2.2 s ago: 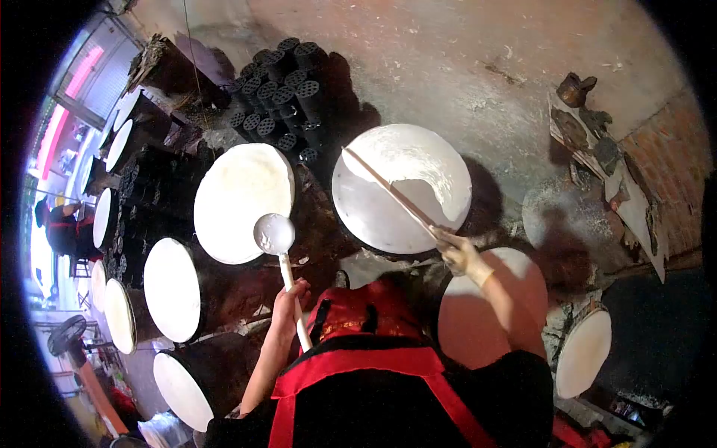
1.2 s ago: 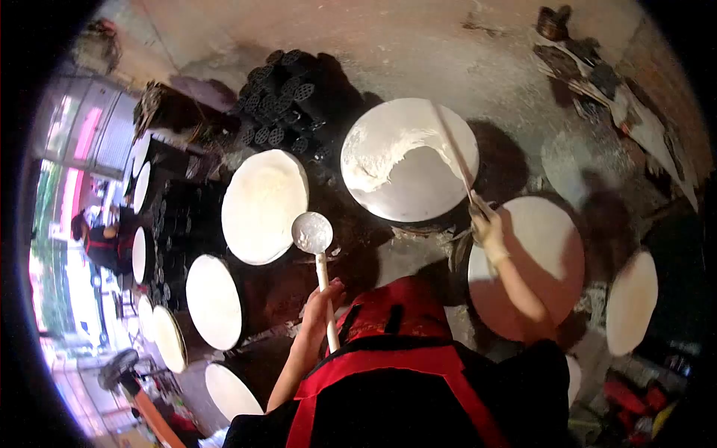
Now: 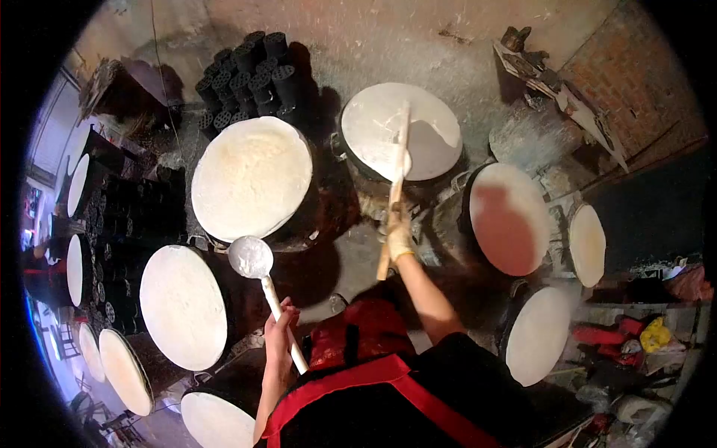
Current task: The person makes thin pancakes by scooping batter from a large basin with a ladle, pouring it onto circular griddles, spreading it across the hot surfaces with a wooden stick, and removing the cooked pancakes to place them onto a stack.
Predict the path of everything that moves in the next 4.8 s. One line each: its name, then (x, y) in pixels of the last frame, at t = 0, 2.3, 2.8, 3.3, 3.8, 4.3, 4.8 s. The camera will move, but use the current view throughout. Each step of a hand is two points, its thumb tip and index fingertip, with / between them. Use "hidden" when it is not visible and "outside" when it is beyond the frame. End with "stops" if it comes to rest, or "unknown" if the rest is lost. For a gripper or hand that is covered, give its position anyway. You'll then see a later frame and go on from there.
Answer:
metal ladle with white handle: (269, 289) (371, 229) (376, 229) (388, 169) (364, 195) (376, 231) (407, 206)
long flat wooden spreading stick: (397, 190) (449, 162) (444, 160) (414, 182) (398, 199) (456, 200) (486, 199)
left hand: (290, 310)/(289, 300) (384, 251)/(380, 252) (388, 246)/(384, 249) (397, 175)/(396, 180) (370, 205)/(369, 208) (380, 238)/(380, 240) (415, 222)/(411, 225)
right hand: (395, 205)/(387, 209) (446, 169)/(445, 162) (447, 181)/(446, 173) (433, 235)/(429, 220) (434, 238)/(431, 225) (465, 237)/(455, 246) (488, 242)/(493, 227)

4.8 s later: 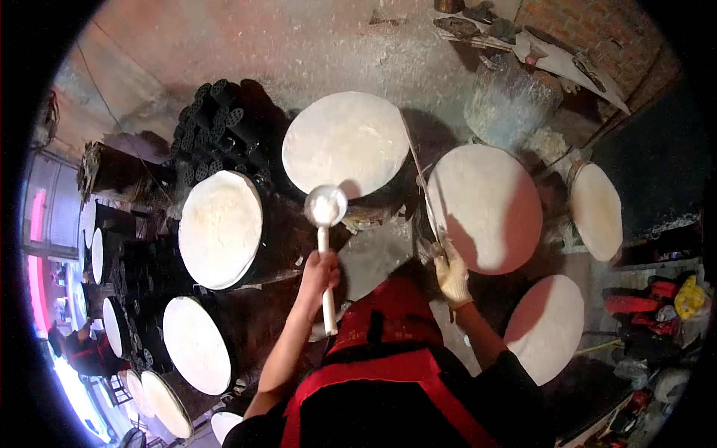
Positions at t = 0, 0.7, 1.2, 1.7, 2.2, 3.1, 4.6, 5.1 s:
metal ladle with white handle: (323, 239) (379, 181) (353, 211) (265, 309) (239, 399) (238, 412) outside outside
long flat wooden spreading stick: (427, 202) (426, 196) (386, 221) (342, 255) (197, 318) (109, 250) (179, 408) outside
thin round pancake: (221, 230) (221, 230) (221, 230) (221, 230) (221, 230) (186, 256) (165, 391) (165, 391)
left hand: (334, 253)/(331, 257) (384, 199)/(373, 195) (361, 213)/(360, 216) (266, 321)/(271, 321) (244, 397)/(248, 404) (243, 414)/(243, 413) outside outside
right hand: (437, 250)/(441, 232) (426, 232)/(432, 216) (407, 271)/(410, 253) (384, 307)/(388, 297) (238, 306)/(226, 292) (135, 270)/(137, 272) (181, 403)/(188, 403) outside

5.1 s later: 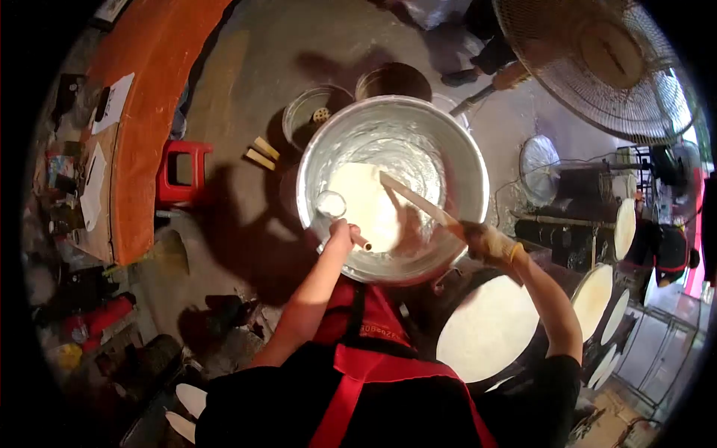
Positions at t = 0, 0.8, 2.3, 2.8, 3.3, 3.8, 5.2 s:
metal ladle with white handle: (341, 221) (365, 194) (392, 295) (352, 372) (411, 420) outside outside
long flat wooden spreading stick: (437, 214) (418, 257) (418, 319) (401, 303) (438, 431) outside outside
left hand: (347, 219)/(345, 217) (366, 194)/(359, 187) (393, 303)/(391, 302) (364, 369)/(352, 376) (405, 420)/(400, 421) outside outside
right hand: (461, 236)/(455, 229) (425, 291)/(423, 280) (425, 369)/(437, 355) (405, 353)/(409, 344) (391, 444)/(406, 447) outside outside

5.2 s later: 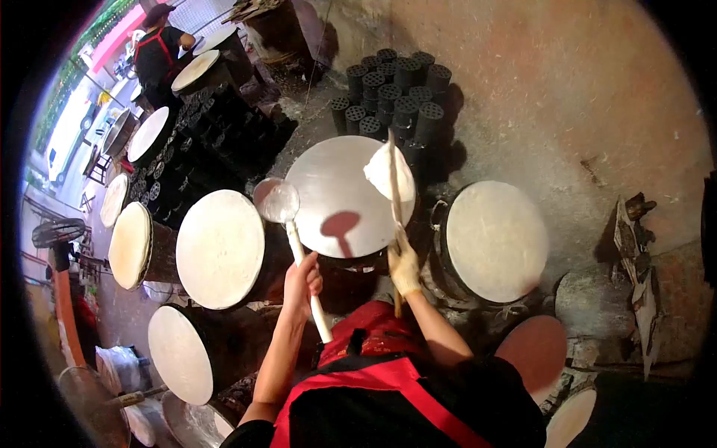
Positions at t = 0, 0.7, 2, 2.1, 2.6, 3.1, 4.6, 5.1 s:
metal ladle with white handle: (295, 241) (267, 307) (314, 321) (314, 324) (320, 335) (311, 321) (261, 378) (277, 370)
long flat wooden spreading stick: (397, 215) (361, 213) (361, 209) (381, 190) (377, 185) (394, 209) (297, 252) (323, 273)
left hand: (314, 253)/(311, 265) (285, 318)/(286, 323) (333, 320)/(335, 320) (334, 323)/(336, 321) (342, 335)/(344, 333) (329, 328)/(333, 327) (278, 388)/(282, 385) (293, 380)/(299, 376)
right hand: (393, 246)/(400, 228) (360, 230)/(364, 219) (397, 224)/(388, 215) (402, 208)/(394, 198) (399, 196)/(387, 191) (420, 235)/(411, 226) (298, 265)/(296, 262) (327, 285)/(323, 283)

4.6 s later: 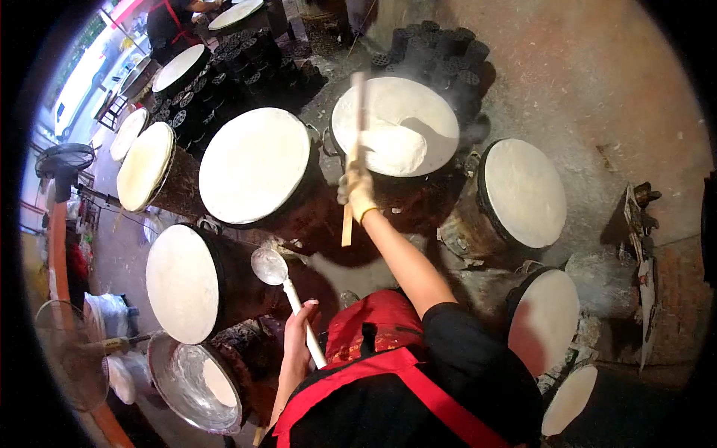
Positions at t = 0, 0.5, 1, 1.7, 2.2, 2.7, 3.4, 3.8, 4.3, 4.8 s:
metal ladle with white handle: (290, 293) (313, 283) (355, 251) (391, 215) (385, 209) (385, 207) (390, 162) (334, 223) (276, 314) (194, 342)
long flat wooden spreading stick: (355, 157) (379, 180) (411, 182) (446, 153) (442, 151) (442, 153) (460, 156) (446, 165) (271, 205) (237, 242)
left hand: (309, 306)/(314, 304) (331, 294)/(336, 292) (375, 262)/(379, 264) (410, 231)/(412, 232) (396, 226)/(396, 230) (394, 218)/(393, 225) (396, 169)/(399, 173) (354, 234)/(347, 240) (286, 314)/(290, 317) (202, 344)/(205, 346)
right hand: (354, 169)/(351, 167) (382, 192)/(377, 192) (426, 196)/(418, 191) (454, 166)/(447, 160) (448, 171)/(447, 161) (451, 174)/(450, 163) (456, 176)/(453, 170) (456, 199)/(453, 187) (321, 214)/(315, 202) (272, 214)/(259, 205)

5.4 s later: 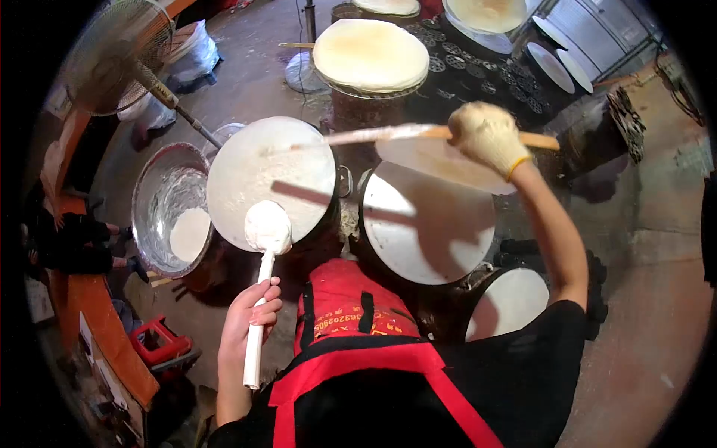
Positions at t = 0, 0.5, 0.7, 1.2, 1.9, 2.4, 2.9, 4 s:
metal ladle with white handle: (267, 269) (241, 167) (227, 131) (221, 109) (286, 180) (480, 249) (499, 198) (273, 265)
long flat wooden spreading stick: (420, 132) outside (468, 34) (378, 71) (417, 131) (509, 277) (479, 266) (449, 254)
thin round pancake: (443, 160) (441, 30) (412, 31) (370, 55) stops
left hand: (262, 282)/(273, 282) (239, 179)/(248, 179) (228, 140)/(233, 142) (220, 118)/(225, 119) (291, 193)/(287, 203) (467, 261)/(469, 246) (480, 217)/(485, 207) (288, 276)/(286, 282)
right hand: (455, 137)/(462, 134) outside (450, 28)/(453, 34) (350, 73)/(348, 79) (415, 203)/(409, 195) (497, 325)/(506, 304) (460, 288)/(475, 278) (450, 265)/(440, 262)

